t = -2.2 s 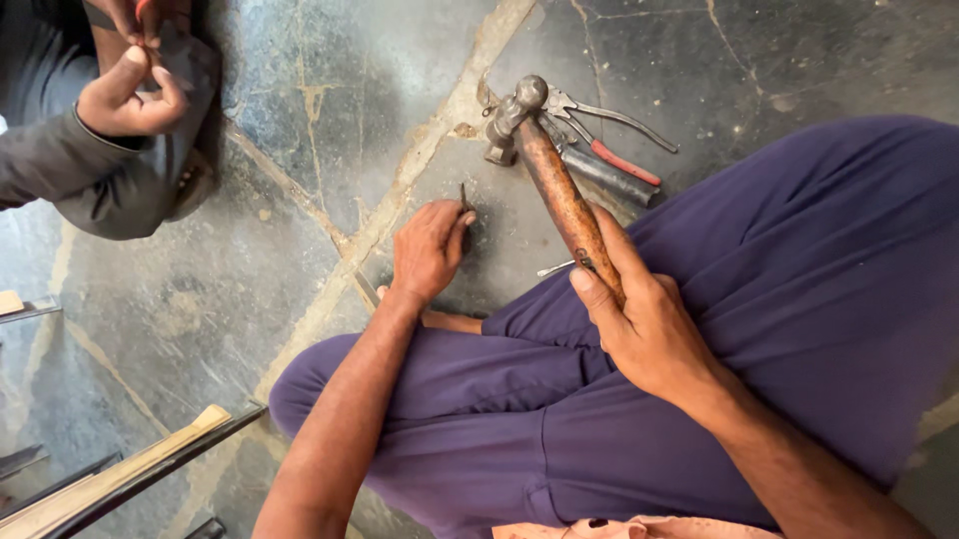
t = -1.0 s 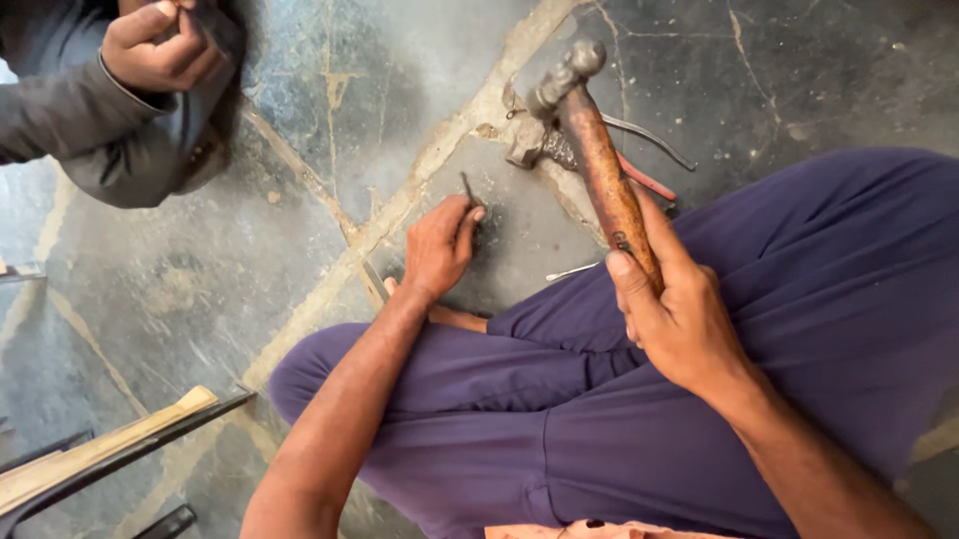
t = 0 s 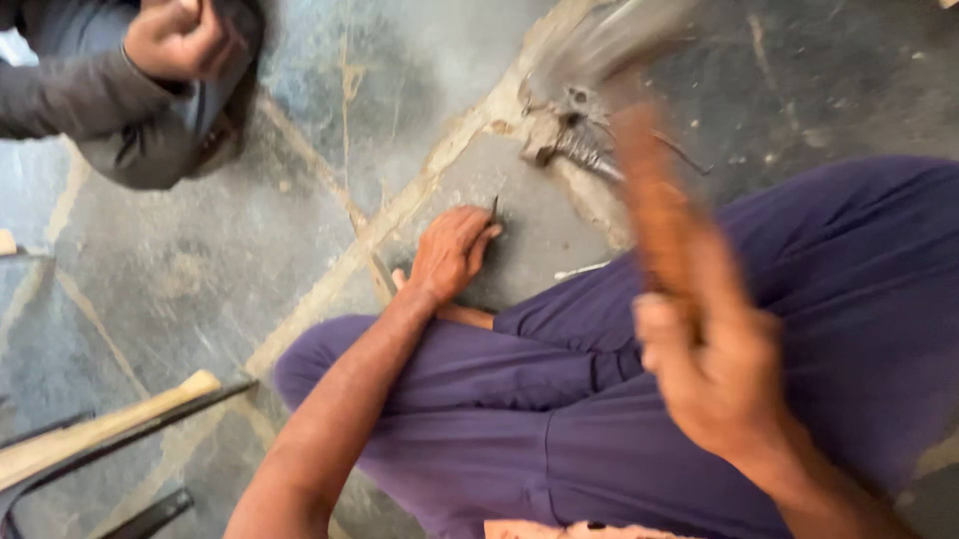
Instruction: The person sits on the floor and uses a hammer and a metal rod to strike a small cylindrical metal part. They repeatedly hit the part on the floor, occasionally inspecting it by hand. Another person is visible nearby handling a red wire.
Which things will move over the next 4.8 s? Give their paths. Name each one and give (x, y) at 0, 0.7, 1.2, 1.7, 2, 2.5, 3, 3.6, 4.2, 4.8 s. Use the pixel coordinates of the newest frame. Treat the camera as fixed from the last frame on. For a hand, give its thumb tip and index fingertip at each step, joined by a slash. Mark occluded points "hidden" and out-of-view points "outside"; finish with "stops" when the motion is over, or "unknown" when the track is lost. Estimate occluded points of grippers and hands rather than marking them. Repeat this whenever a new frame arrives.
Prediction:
wooden-handled ball-peen hammer: (653, 187) (598, 196) (599, 192) (600, 192) (600, 193) (583, 189) (546, 203) (586, 166) (556, 184) (504, 221)
thin metal rod: (493, 211) (470, 193) (456, 167) (464, 164) (478, 166) (480, 170) (486, 172) (464, 162) (469, 167) (452, 167)
cylindrical metal part: (483, 239) (480, 232) (478, 214) (483, 201) (486, 201) (489, 204) (484, 202) (478, 199) (479, 204) (473, 205)
left hand: (496, 230)/(489, 220) (483, 215)/(478, 213) (479, 184)/(472, 185) (479, 176)/(477, 169) (489, 181)/(480, 177) (489, 181)/(479, 177) (487, 187)/(478, 178) (477, 178)/(468, 175) (482, 183)/(471, 176) (475, 186)/(469, 175)
right hand: (653, 292)/(680, 210) (611, 272)/(620, 207) (618, 272)/(626, 209) (619, 273)/(627, 213) (617, 272)/(626, 212) (601, 278)/(625, 201) (549, 289)/(569, 199) (596, 249)/(621, 174) (575, 259)/(596, 185) (536, 282)/(544, 203)

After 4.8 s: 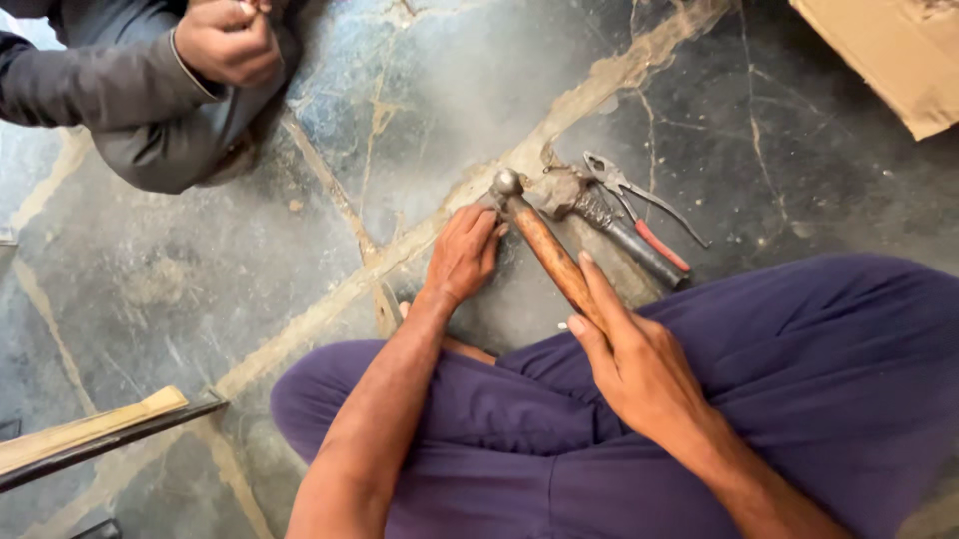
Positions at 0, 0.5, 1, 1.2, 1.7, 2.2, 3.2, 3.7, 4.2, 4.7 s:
wooden-handled ball-peen hammer: (553, 258) (613, 234) (605, 231) (595, 243) (570, 240) (557, 244) (599, 223) (586, 242) (644, 236) (616, 223)
thin metal rod: (488, 203) (477, 200) (502, 202) (505, 202) (512, 204) (506, 192) (511, 206) (513, 207) (515, 204) (485, 192)
left hand: (506, 225)/(502, 214) (493, 207)/(490, 203) (504, 215)/(500, 209) (496, 215)/(493, 206) (510, 220)/(508, 210) (507, 220)/(502, 209) (512, 219)/(508, 209) (511, 220)/(508, 209) (510, 224)/(506, 212) (497, 204)/(492, 198)
right hand: (576, 318)/(593, 248) (623, 298)/(638, 241) (615, 300)/(636, 244) (604, 307)/(623, 244) (597, 317)/(615, 242) (605, 309)/(605, 254) (617, 297)/(631, 242) (606, 308)/(623, 246) (612, 312)/(630, 241) (626, 288)/(648, 224)

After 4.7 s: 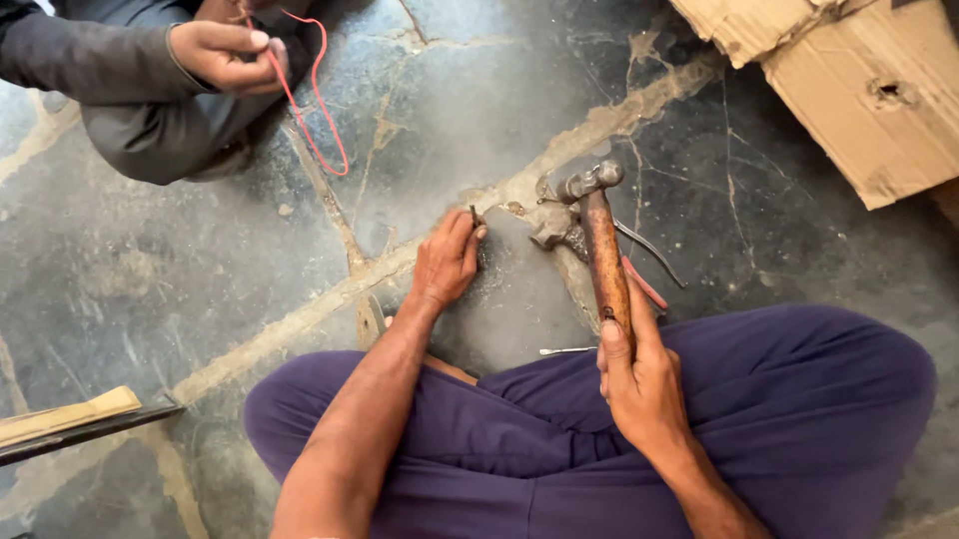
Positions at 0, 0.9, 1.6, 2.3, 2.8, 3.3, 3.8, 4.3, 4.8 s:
wooden-handled ball-peen hammer: (604, 260) (579, 272) (577, 269) (567, 271) (599, 243) (578, 241) (610, 261) (562, 268) (577, 264)
thin metal rod: (474, 217) (491, 217) (495, 223) (498, 228) (483, 220) (476, 211) (483, 220) (466, 207) (469, 201)
right hand: (609, 322)/(630, 265) (590, 332)/(606, 280) (590, 330)/(606, 278) (584, 335)/(603, 279) (597, 319)/(623, 264) (589, 317)/(607, 265) (610, 338)/(640, 273) (572, 326)/(583, 278) (586, 303)/(581, 266)

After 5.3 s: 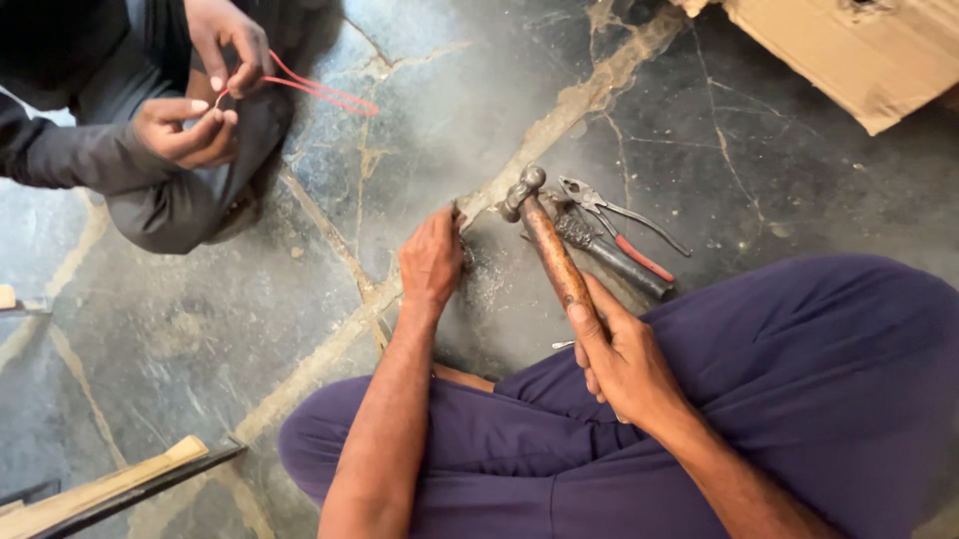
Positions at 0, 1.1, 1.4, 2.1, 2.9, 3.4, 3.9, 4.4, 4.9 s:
wooden-handled ball-peen hammer: (557, 264) (567, 253) (571, 252) (523, 268) (519, 265) (600, 241) (623, 243) (574, 223) (603, 167)
thin metal rod: (454, 213) (481, 193) (471, 202) (468, 212) (465, 223) (435, 224) (547, 314) stops
cylindrical metal part: (463, 258) (464, 226) (466, 245) (468, 256) (468, 261) (460, 272) (477, 281) (443, 285) (341, 400)
left hand: (457, 225)/(453, 217) (477, 217)/(482, 204) (474, 223)/(469, 214) (468, 235)/(466, 227) (465, 234)/(461, 226) (446, 226)/(447, 226) (502, 327)/(468, 241) (471, 310)/(428, 267) (393, 400)/(301, 371)
right hand: (571, 305)/(566, 268) (585, 299)/(581, 263) (590, 300)/(585, 265) (542, 326)/(556, 264) (534, 316)/(551, 254) (597, 283)/(602, 243) (612, 271)/(621, 234) (584, 277)/(599, 215) (622, 208)/(637, 162)

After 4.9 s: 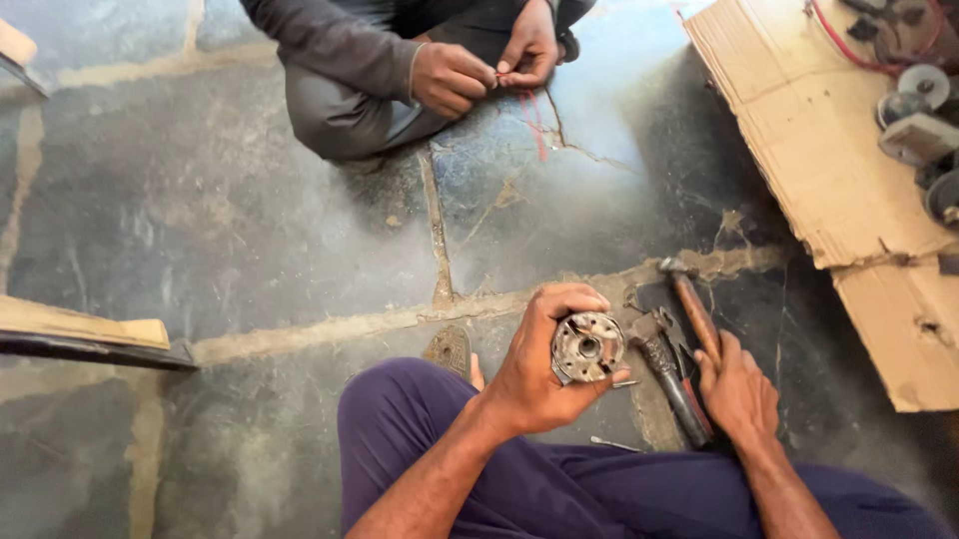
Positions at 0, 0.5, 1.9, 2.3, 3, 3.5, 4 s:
wooden-handled ball-peen hammer: (698, 317) (709, 340) stops
thin metal rod: (623, 385) hidden hidden (587, 391) (623, 347) (609, 350) (609, 321)
cylindrical metal part: (587, 347) (561, 341) (559, 335) (578, 326) (566, 340) (570, 348) (579, 352)
left hand: (623, 374)/(593, 306) (589, 359)/(563, 296) (592, 352)/(560, 294) (581, 351)/(583, 303) (556, 364)/(569, 318) (559, 371)/(579, 327) (594, 309)/(594, 307)
right hand: (700, 352)/(723, 331) (663, 373)/(667, 335) (630, 401)/(617, 376) (616, 398)/(611, 382) (617, 351)/(617, 346) (618, 342)/(610, 342) (620, 338)/(609, 321)

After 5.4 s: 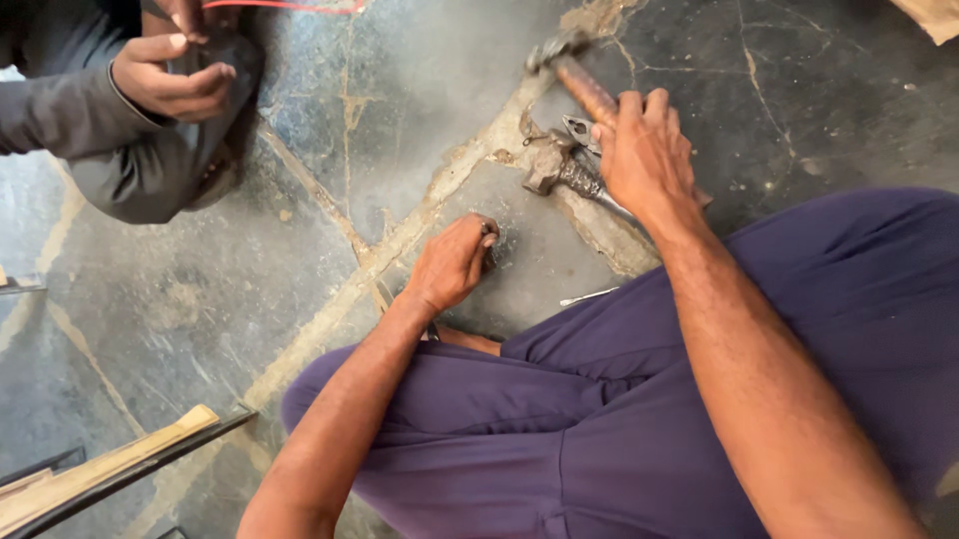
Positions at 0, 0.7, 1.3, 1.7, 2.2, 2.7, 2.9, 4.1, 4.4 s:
wooden-handled ball-peen hammer: (599, 105) (526, 265) (514, 269) (568, 227) (554, 244) (531, 269) (585, 267) (550, 269) (526, 278)
thin metal rod: (487, 228) (483, 231) (474, 229) (468, 229) (461, 227) (470, 231) (475, 233) (475, 238) hidden
cylindrical metal part: (489, 256) (482, 265) (479, 266) (472, 265) (475, 262) (478, 264) (474, 262) (475, 266) (470, 269)
left hand: (492, 240)/(493, 236) (482, 242)/(480, 237) (483, 248)/(480, 243) (476, 242)/(473, 238) (474, 239)/(475, 234) (477, 251)/(476, 239) (474, 254)/(474, 243) (472, 249)/(472, 240) (467, 249)/(470, 237)
right hand: (599, 131)/(622, 109) (541, 318)/(548, 241) (526, 318)/(523, 236) (574, 285)/(595, 206) (566, 299)/(580, 222) (549, 325)/(553, 248) (568, 325)/(590, 241) (571, 335)/(586, 252) (545, 331)/(544, 251)

